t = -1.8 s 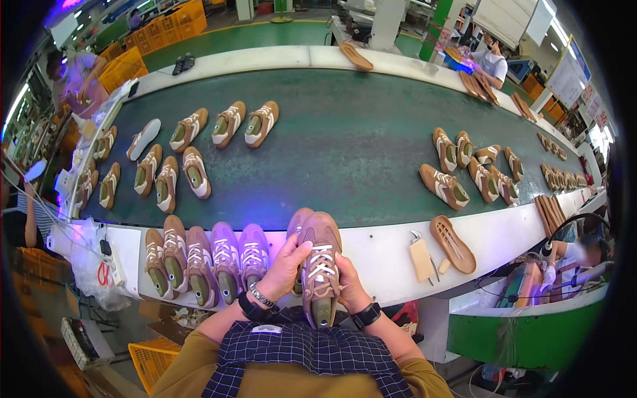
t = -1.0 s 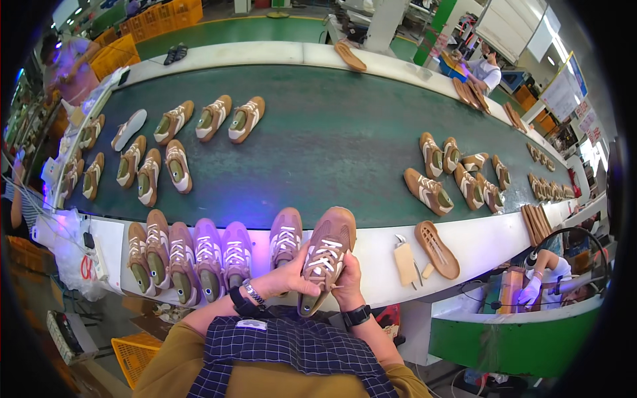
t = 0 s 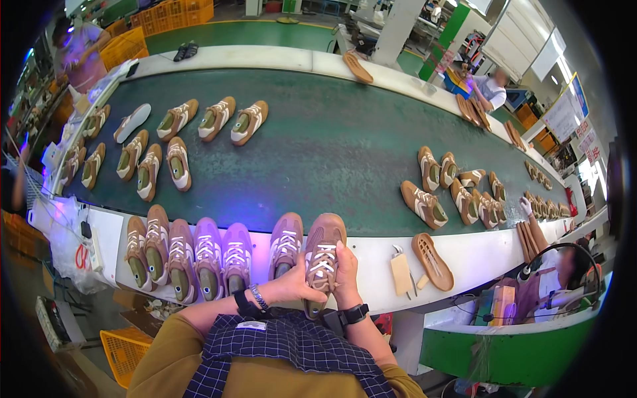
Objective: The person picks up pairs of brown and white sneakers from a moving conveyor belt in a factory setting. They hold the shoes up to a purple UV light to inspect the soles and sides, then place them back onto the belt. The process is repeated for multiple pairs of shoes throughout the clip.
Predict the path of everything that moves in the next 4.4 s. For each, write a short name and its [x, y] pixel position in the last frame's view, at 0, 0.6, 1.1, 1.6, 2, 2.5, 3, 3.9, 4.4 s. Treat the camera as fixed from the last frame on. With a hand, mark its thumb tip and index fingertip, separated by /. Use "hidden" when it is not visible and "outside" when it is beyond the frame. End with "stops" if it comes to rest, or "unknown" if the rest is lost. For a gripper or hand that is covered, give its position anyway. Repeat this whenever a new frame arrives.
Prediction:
brown and white sneaker: [322, 264] [322, 263] [321, 258] [249, 232] [121, 243] [101, 246] [100, 251] [109, 250] [109, 250]
brown and white sneaker: [286, 247] [286, 247] [286, 247] [286, 247] [286, 247] [286, 247] [286, 247] [281, 255] [266, 256]
brown and white sneaker: [424, 203] [424, 203] [424, 203] [424, 203] [424, 203] [424, 203] [424, 203] [406, 203] [399, 201]
left hand: [325, 298]/[307, 248] [324, 295]/[310, 250] [324, 292]/[317, 246] [260, 274]/[238, 227] [141, 267]/[113, 250] [109, 260]/[98, 248] [112, 250]/[101, 242] [291, 279]/[282, 247] [287, 258]/[282, 239]
right hand: [340, 244]/[329, 246] [352, 242]/[326, 238] [345, 234]/[326, 232] [299, 219]/[290, 210] [324, 226]/[322, 222] [337, 229]/[336, 229] [332, 243]/[331, 242] [414, 221]/[424, 209] [398, 208]/[394, 210]

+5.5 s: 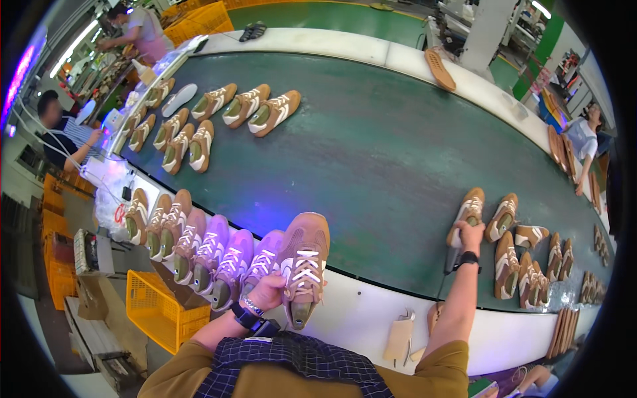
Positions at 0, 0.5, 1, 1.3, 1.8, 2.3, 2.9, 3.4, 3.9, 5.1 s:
brown and white sneaker: [304, 269] [283, 264] [265, 269] [271, 278] [281, 272] [265, 272] [253, 266] [252, 238] [257, 237] [263, 185]
brown and white sneaker: [466, 216] [351, 268] [293, 293] [305, 306] [315, 308] [297, 303] [286, 284] [326, 280] stops
left hand: [288, 280]/[313, 265] [265, 268]/[305, 256] [247, 273]/[271, 271] [251, 284]/[277, 279] [252, 267]/[273, 272] [244, 270]/[269, 275] [229, 266]/[256, 268] [229, 243]/[241, 228] [236, 241]/[250, 231] [232, 183]/[247, 179]
right hand: [459, 223]/[473, 222] [337, 302]/[364, 284] [294, 331]/[323, 308] [320, 314]/[311, 292] [342, 312]/[309, 293] [318, 303]/[272, 298] [303, 283]/[270, 277] [327, 290]/[342, 264] [325, 285]/[338, 264] [341, 288]/[324, 271]

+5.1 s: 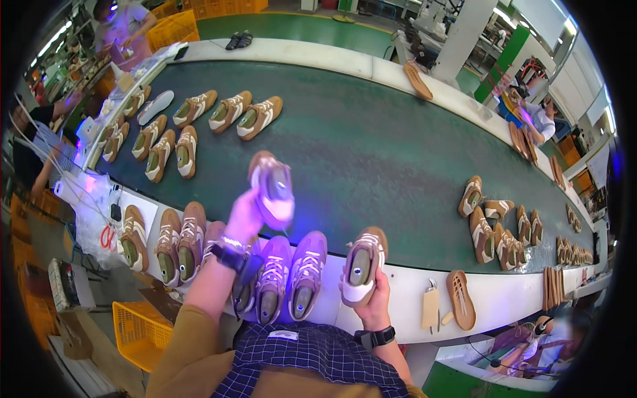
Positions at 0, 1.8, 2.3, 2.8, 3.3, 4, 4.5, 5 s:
brown and white sneaker: [307, 275] [351, 260] [366, 269] [344, 300] [308, 317] [332, 298] [337, 307] [333, 277]
brown and white sneaker: [272, 190] [326, 131] stops
brown and white sneaker: [363, 266] [256, 164] stops
brown and white sneaker: [470, 196] [465, 197] [419, 227] [374, 277] [363, 274] [364, 286] [364, 288] [397, 258]
left hand: [258, 188]/[270, 183] [318, 311]/[290, 281] [322, 297]/[309, 269] [302, 306]/[302, 264] [283, 301]/[288, 252] [303, 278]/[311, 256] [300, 294]/[316, 265] [282, 238]/[292, 226]
right hand: [380, 268]/[360, 257] [456, 201]/[465, 205] [422, 234]/[417, 229] [387, 302]/[368, 266] [368, 308]/[374, 263] [390, 276]/[366, 262] [375, 293]/[356, 269] [408, 261]/[404, 246]

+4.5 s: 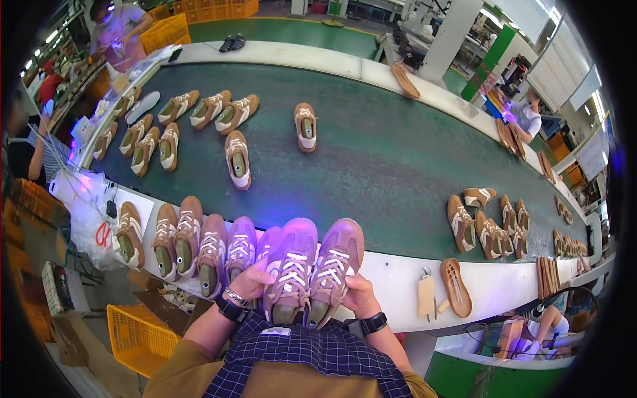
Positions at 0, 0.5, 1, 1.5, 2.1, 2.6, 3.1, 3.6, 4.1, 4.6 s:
brown and white sneaker: [291, 273] [277, 237] [278, 235] [281, 235] [283, 237] [321, 275] [346, 277] [352, 272] [318, 262] [316, 274]
brown and white sneaker: [335, 272] [369, 243] [368, 248] [367, 249] [369, 251] [371, 287] [401, 283] [419, 286] stops
brown and white sneaker: [461, 223] [461, 223] [461, 223] [461, 223] [461, 223] [461, 223] [461, 223] [461, 223] [451, 221] [421, 209]
left hand: [275, 277]/[292, 251] [258, 224]/[267, 213] [258, 225]/[269, 217] [261, 227]/[271, 219] [264, 228]/[273, 220] [319, 276]/[327, 278] [321, 290]/[326, 264] [337, 300]/[348, 272] [306, 275]/[298, 258] [343, 247]/[342, 225]
right hand: [348, 277]/[330, 255] [381, 246]/[379, 232] [385, 251]/[378, 241] [382, 254]/[376, 244] [384, 255]/[375, 245] [388, 276]/[367, 272] [414, 279]/[402, 274] [449, 272]/[452, 271] [451, 235]/[464, 227] [433, 219]/[421, 215]

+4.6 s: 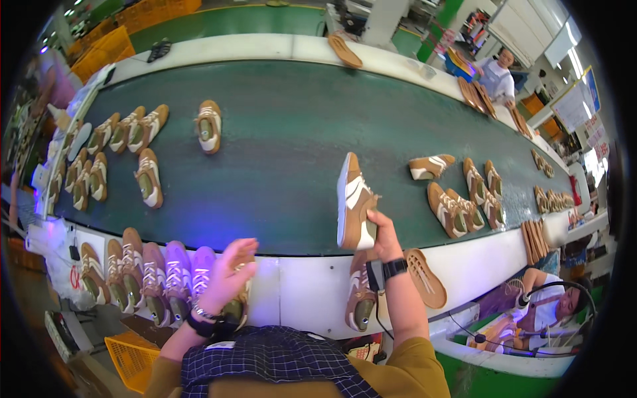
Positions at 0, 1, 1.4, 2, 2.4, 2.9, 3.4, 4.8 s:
brown and white sneaker: [354, 202] [287, 247] [252, 268] [277, 290] [280, 286] [277, 286] [286, 287] [285, 285]
brown and white sneaker: [431, 166] [431, 166] [431, 166] [431, 166] [431, 166] [432, 163] [394, 186] [341, 300]
right hand: [370, 212]/[357, 207] [274, 290]/[263, 267] [276, 291]/[289, 249] [290, 305]/[290, 289] [405, 196]/[406, 197] [413, 157]/[435, 181] [409, 189]/[389, 186] [355, 322]/[342, 291]

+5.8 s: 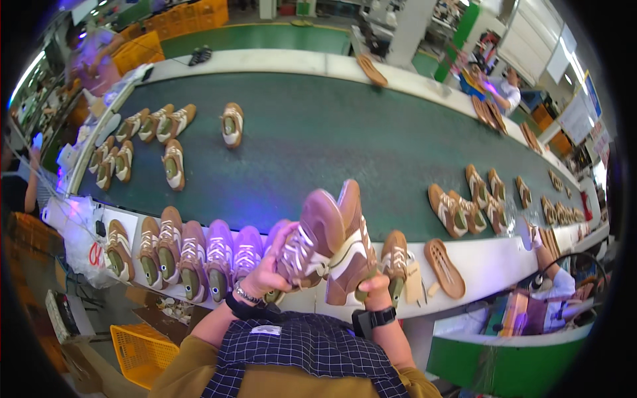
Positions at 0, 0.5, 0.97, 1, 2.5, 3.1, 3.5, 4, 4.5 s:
brown and white sneaker: [311, 240] [291, 239] [302, 250] [301, 253] [263, 234] [264, 236] [265, 236] [333, 279] [333, 279]
brown and white sneaker: [350, 245] [342, 246] [340, 254] [340, 257] [350, 240] [351, 242] [355, 243] [383, 276] [386, 284]
left hand: [287, 285]/[296, 227] [288, 276]/[279, 227] [280, 255]/[285, 228] [280, 258]/[285, 231] [258, 234]/[265, 223] [260, 236]/[267, 225] [261, 237]/[268, 225] [295, 267]/[302, 268] [250, 260]/[259, 256]
right hand: [367, 287]/[350, 245] [347, 288]/[351, 241] [369, 257]/[353, 235] [367, 260]/[351, 237] [365, 242]/[359, 234] [364, 245]/[357, 238] [366, 245]/[360, 236] [407, 272]/[388, 266] [410, 280]/[392, 273]

